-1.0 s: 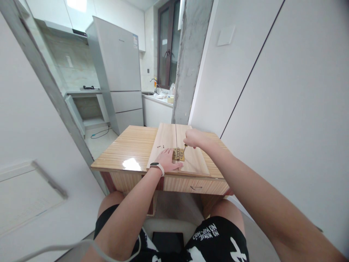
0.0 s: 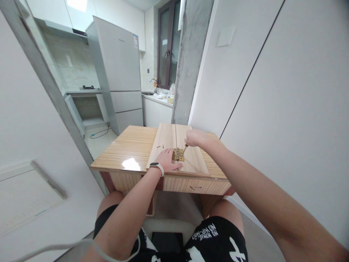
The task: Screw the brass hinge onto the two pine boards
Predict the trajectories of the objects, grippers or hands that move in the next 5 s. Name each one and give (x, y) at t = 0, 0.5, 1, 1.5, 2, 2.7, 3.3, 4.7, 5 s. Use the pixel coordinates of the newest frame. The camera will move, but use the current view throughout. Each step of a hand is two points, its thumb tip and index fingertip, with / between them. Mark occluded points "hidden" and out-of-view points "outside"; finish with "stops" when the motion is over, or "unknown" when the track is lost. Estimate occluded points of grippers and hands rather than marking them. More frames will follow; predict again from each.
yellow and black screwdriver: (187, 145) (184, 142) (184, 142) (184, 143) (184, 143) (183, 145) (185, 145) (199, 149) (199, 149)
small brass screw: (158, 147) (158, 147) (158, 147) (158, 147) (158, 147) (158, 147) (158, 147) (168, 151) hidden
left hand: (182, 164)/(175, 151) (182, 164)/(176, 151) (182, 164)/(175, 150) (182, 164)/(176, 151) (182, 164)/(175, 150) (182, 164)/(176, 151) (182, 164)/(175, 150) (166, 151)/(167, 153) (173, 155)/(174, 156)
right hand: (185, 143)/(187, 138) (184, 142)/(184, 141) (183, 142)/(183, 138) (183, 141)/(184, 139) (184, 143)/(184, 139) (182, 143)/(183, 140) (182, 143)/(185, 141) (197, 150)/(199, 150) (196, 150)/(197, 149)

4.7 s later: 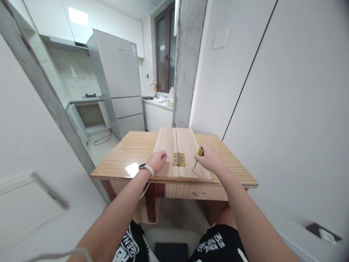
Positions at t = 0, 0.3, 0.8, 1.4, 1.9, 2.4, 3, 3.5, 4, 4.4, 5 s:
yellow and black screwdriver: (200, 154) (199, 154) (198, 153) (197, 154) (195, 154) (189, 147) (181, 146) (179, 145) (177, 144) (171, 145) (173, 145)
small brass screw: (167, 157) hidden hidden hidden hidden (174, 161) stops
left hand: (165, 157)/(167, 159) (173, 160)/(175, 162) (174, 160)/(176, 163) (174, 161)/(177, 163) (174, 161)/(178, 162) (175, 162)/(175, 161) stops
right hand: (198, 155)/(200, 154) (196, 155)/(198, 154) (196, 155)/(198, 155) (194, 155)/(196, 155) (192, 155)/(195, 155) (191, 137)/(191, 142) (181, 137)/(181, 143) (178, 134)/(179, 143) (175, 134)/(176, 142) (169, 138)/(168, 139) (166, 139)/(176, 140)

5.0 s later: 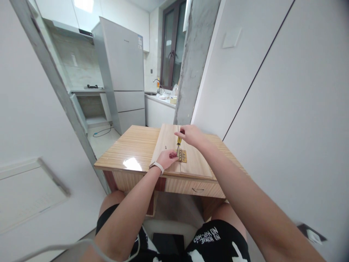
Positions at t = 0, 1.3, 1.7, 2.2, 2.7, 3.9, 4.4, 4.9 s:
right hand: (173, 134)/(182, 137) (176, 136)/(176, 134) (174, 135)/(179, 136) (180, 135)/(177, 134) (176, 135)/(181, 136) (179, 133)/(185, 137) (180, 136)/(178, 137) (177, 134)/(184, 137)

